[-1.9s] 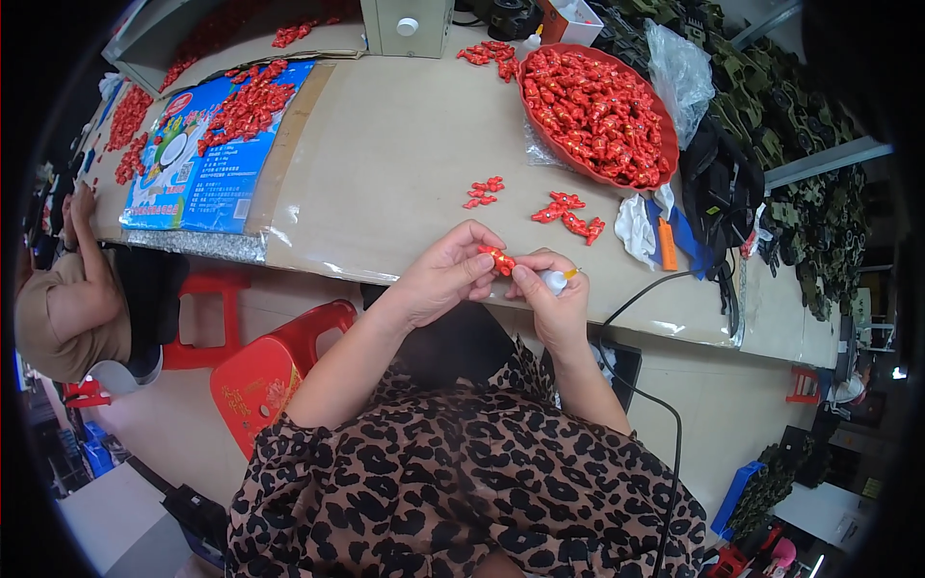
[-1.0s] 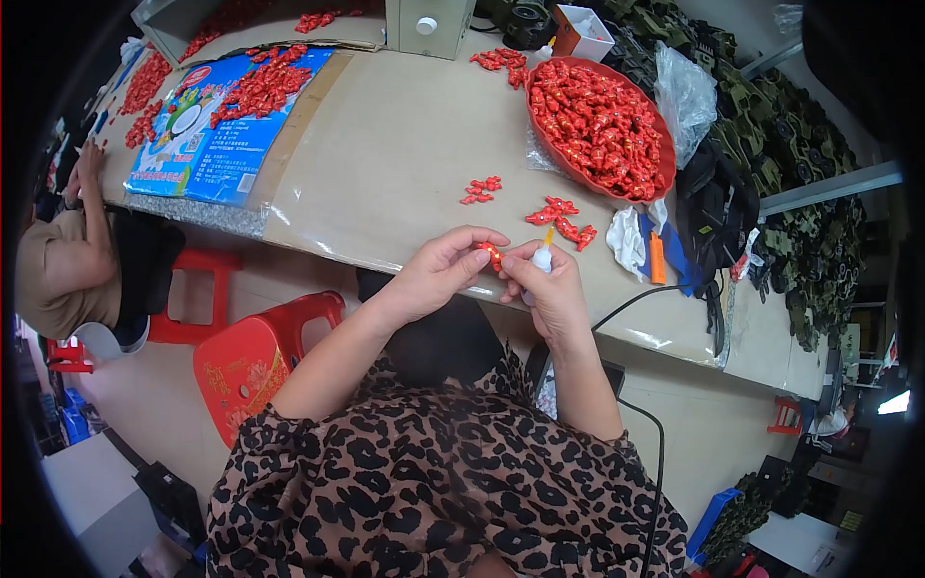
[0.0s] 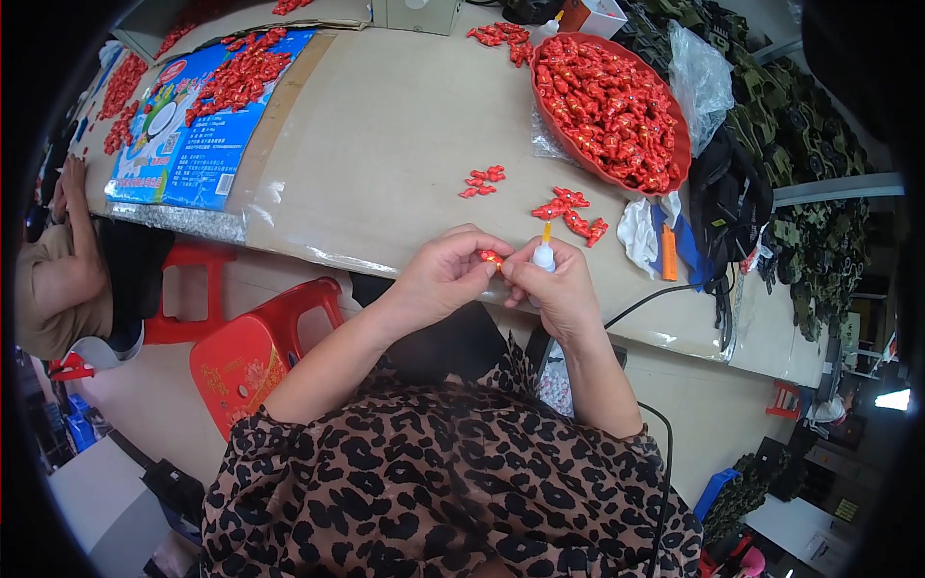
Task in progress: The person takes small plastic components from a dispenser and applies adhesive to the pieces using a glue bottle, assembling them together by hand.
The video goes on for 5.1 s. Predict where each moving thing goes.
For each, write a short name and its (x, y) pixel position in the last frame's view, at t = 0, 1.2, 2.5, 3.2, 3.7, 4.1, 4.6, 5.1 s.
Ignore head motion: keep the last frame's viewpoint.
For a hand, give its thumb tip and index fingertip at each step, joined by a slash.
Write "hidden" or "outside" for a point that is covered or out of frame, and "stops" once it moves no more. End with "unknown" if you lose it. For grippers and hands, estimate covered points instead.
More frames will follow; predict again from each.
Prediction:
left hand: (495, 271)/(513, 257) (488, 273)/(508, 259) (488, 270)/(509, 254) (487, 270)/(509, 255) (496, 260)/(515, 247) (501, 253)/(518, 240) (497, 262)/(516, 242) (489, 273)/(513, 252)

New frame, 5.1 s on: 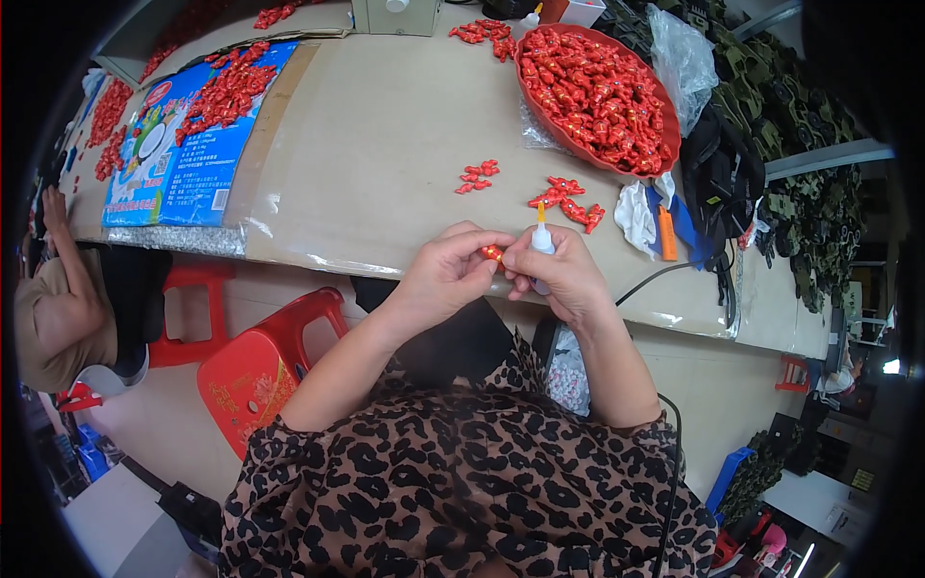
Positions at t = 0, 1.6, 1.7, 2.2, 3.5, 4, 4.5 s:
left hand: (491, 268)/(513, 245) (494, 269)/(511, 245) (493, 269)/(510, 245) (491, 270)/(509, 245) (495, 257)/(510, 236) (484, 234)/(494, 232) (485, 242)/(498, 239)

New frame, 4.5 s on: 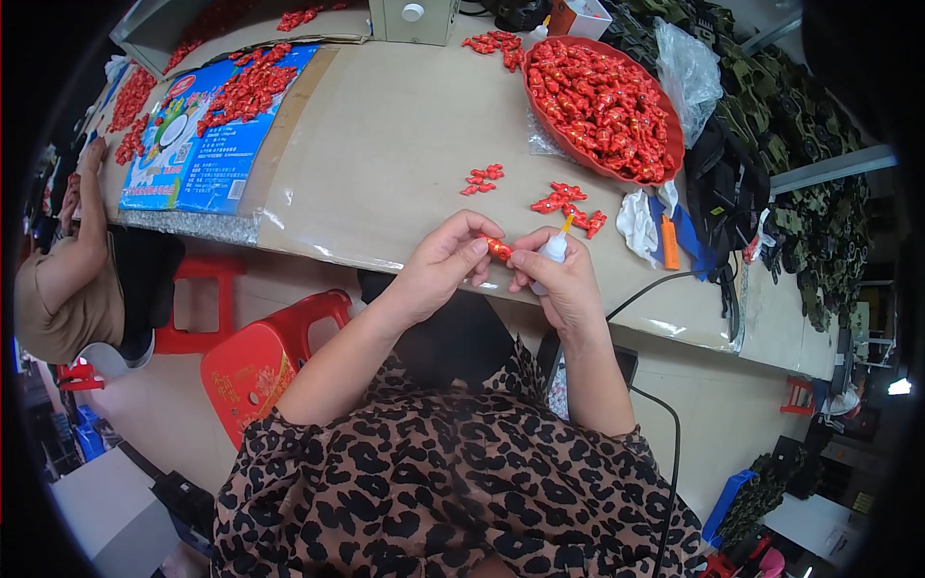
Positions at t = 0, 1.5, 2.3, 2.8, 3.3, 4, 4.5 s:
white glue bottle with yellow nozzle: (552, 253) (561, 252) (543, 246) (569, 254) (563, 232) (563, 249) (558, 240)
small red plastic toy: (499, 250) (499, 246) (491, 248) (530, 191) hidden hidden (343, 13)
left hand: (486, 242)/(500, 239) (488, 234)/(505, 236) (497, 250)/(507, 241) (530, 201)/(532, 185) (447, 116)/(454, 111) (365, 16)/(368, 13) (346, 29)/(367, 36)
right hand: (521, 256)/(521, 249) (531, 249)/(527, 245) (511, 252)/(511, 251) (559, 264)/(561, 235) (547, 240)/(556, 217) (544, 257)/(555, 242) (568, 236)/(558, 214)

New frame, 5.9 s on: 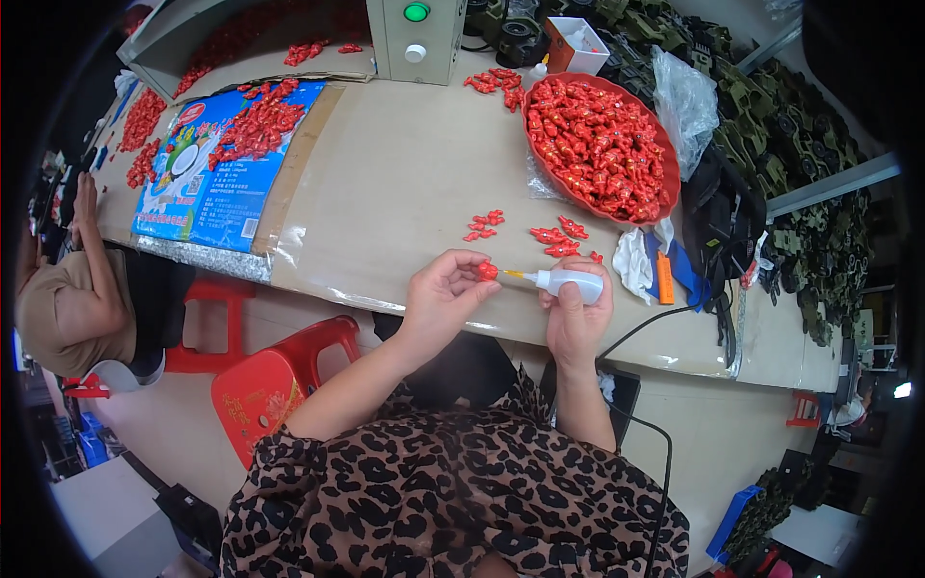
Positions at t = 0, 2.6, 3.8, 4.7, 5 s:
small red plastic toy: (486, 270) (487, 273) (486, 269) (472, 286) (472, 285)
left hand: (496, 289)/(490, 264) (493, 290)/(489, 264) (475, 271)/(484, 258) (464, 268)/(471, 278) unknown
right hand: (571, 285)/(572, 270) (561, 287)/(569, 275) (589, 272)/(574, 262) (554, 278)/(557, 268) (554, 281)/(557, 268)

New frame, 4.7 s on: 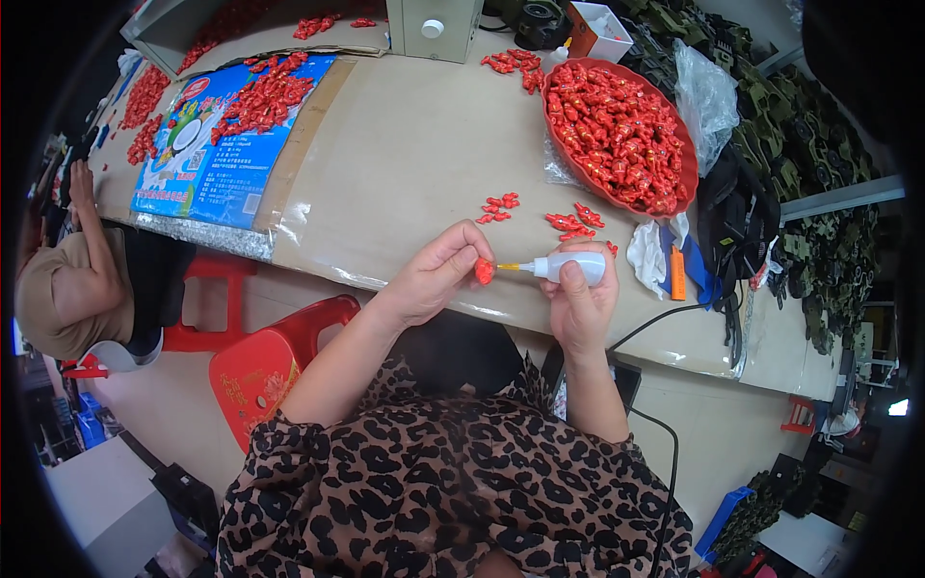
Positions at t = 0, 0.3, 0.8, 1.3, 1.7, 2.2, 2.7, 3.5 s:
small red plastic toy: (484, 270) (485, 269) (485, 268) (495, 267) (495, 270) (493, 252) stops

